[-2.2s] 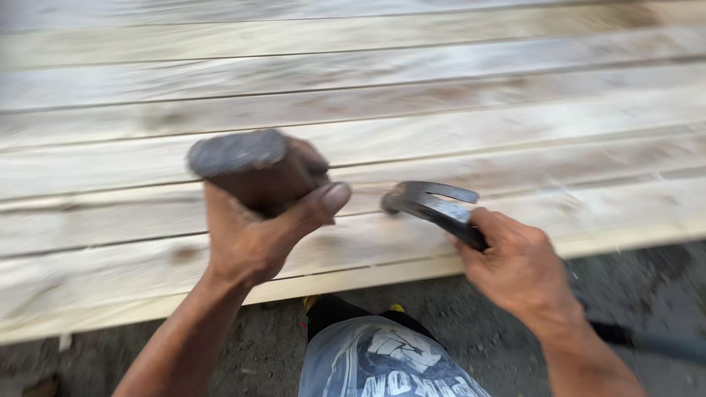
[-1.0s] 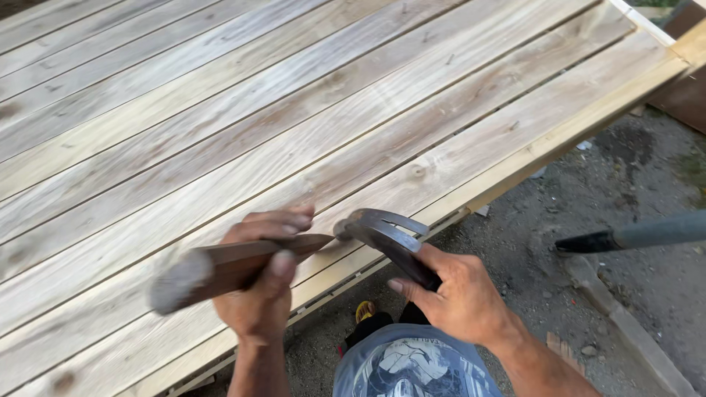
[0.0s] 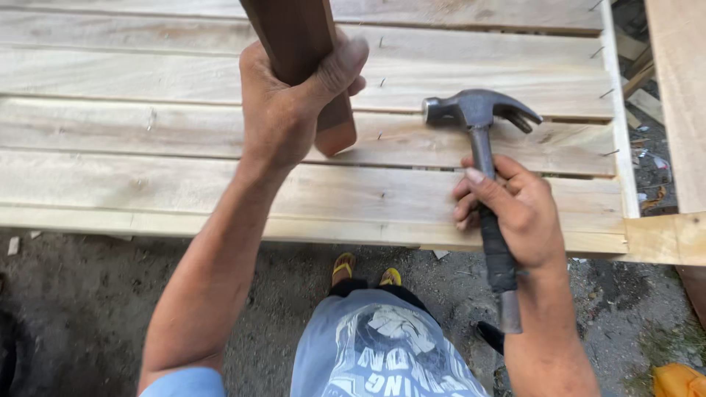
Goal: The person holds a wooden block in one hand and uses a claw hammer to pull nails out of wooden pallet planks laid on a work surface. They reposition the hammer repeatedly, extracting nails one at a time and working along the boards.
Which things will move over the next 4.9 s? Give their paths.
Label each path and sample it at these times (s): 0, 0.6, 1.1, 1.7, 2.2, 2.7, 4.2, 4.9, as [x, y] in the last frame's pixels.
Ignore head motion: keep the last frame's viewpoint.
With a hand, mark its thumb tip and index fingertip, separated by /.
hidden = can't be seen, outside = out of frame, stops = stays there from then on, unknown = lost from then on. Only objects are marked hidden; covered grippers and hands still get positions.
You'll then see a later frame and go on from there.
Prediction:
dark wooden wedge block: [303, 50] [315, 71] [334, 84] [337, 83] [337, 93] [337, 100] [326, 13] [361, 15]
claw hammer with black grip: [488, 187] [502, 185] [585, 178] [656, 227] [650, 248] [445, 217] [474, 189] [506, 162]
left hand: [357, 60]/[348, 62] [362, 66]/[359, 72] [366, 73]/[368, 104] [365, 78]/[371, 104] [335, 76]/[372, 86] [328, 80]/[370, 83] [385, 42]/[361, 64] [404, 54]/[371, 73]
right hand: [473, 176]/[461, 164] [508, 179]/[503, 137] [526, 232]/[552, 188] [559, 230]/[579, 189] [511, 244]/[512, 241] [458, 232]/[460, 208] [487, 198]/[470, 154] [496, 173]/[507, 138]

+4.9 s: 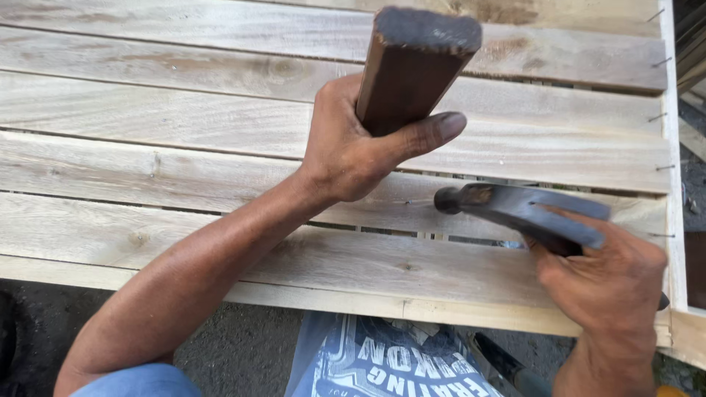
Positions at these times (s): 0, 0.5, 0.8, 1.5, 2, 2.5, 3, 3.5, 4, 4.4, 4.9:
dark wooden wedge block: [406, 79] [406, 75] [409, 85] [408, 82] [415, 79] [412, 80] [414, 81] [361, 99] outside [428, 3] [416, 14]
claw hammer with black grip: [546, 229] [664, 40] outside [658, 87] [626, 238] outside [566, 230] [485, 228] [498, 215] [532, 147] outside
left hand: [454, 132]/[411, 141] [448, 125]/[405, 142] [447, 134]/[401, 145] [446, 130]/[407, 144] [448, 128]/[408, 142] [445, 130]/[407, 142] [446, 131]/[411, 138] [413, 132]/[394, 139] [445, 21]/[408, 51] [465, 54]/[430, 67] [452, 57]/[413, 79]
right hand: [533, 238]/[550, 205] [654, 132]/[650, 129] [628, 79]/[636, 86] [610, 145]/[618, 140] [570, 258]/[574, 235] [542, 229]/[555, 224] [542, 215]/[544, 207] [506, 243]/[502, 230] [501, 223]/[497, 207] outside/[700, 76] [624, 19]/[632, 40]

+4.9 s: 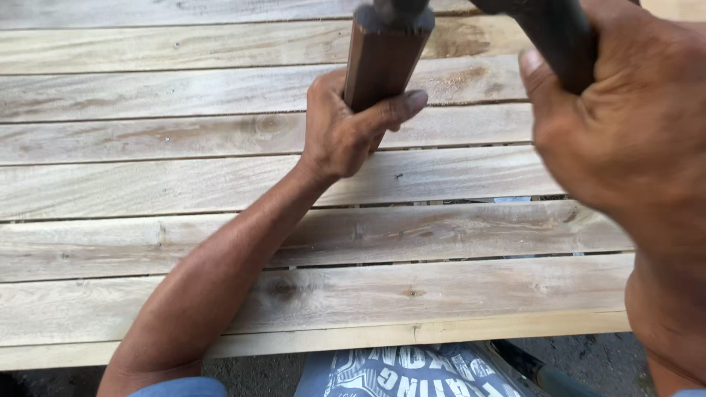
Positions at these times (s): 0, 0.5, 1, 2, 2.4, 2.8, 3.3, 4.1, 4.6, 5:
dark wooden wedge block: [382, 68] [384, 71] [383, 72] [386, 74] [389, 73] [383, 75] [361, 81] [280, 16] [374, 20] [382, 20]
claw hammer with black grip: [546, 28] [679, 24] [608, 51] [477, 200] [472, 198] [467, 192] [474, 206] [474, 213] [485, 194] [521, 142]
left hand: [419, 102]/[388, 121] [418, 105]/[391, 120] [413, 104]/[389, 118] [418, 104]/[396, 115] [417, 107]/[397, 118] [415, 106]/[393, 118] [397, 104]/[386, 115] [382, 49]/[367, 36] [409, 40]/[394, 56] [414, 30]/[398, 47]
right hand: [557, 61]/[568, 74] [583, 55]/[582, 79] [558, 75]/[558, 71] [504, 204]/[507, 193] [502, 202]/[506, 194] [489, 192]/[497, 191] [490, 218]/[492, 209] [477, 223]/[477, 206] [486, 217]/[496, 216] [499, 148]/[510, 131]

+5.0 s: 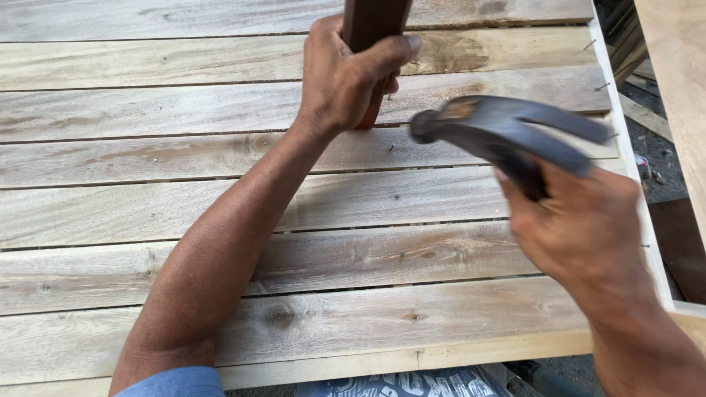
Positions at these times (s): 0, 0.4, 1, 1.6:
dark wooden wedge block: [375, 35] [337, 32] [375, 37] [371, 20]
claw hammer with black grip: [518, 160] [479, 170] [477, 173] [482, 168]
left hand: [409, 46]/[392, 62] [386, 53]/[381, 66] [407, 63]/[388, 80] [405, 44]/[390, 66]
right hand: [496, 165]/[507, 148] [472, 181]/[478, 167] [478, 198]/[482, 190] [478, 173]/[484, 153]

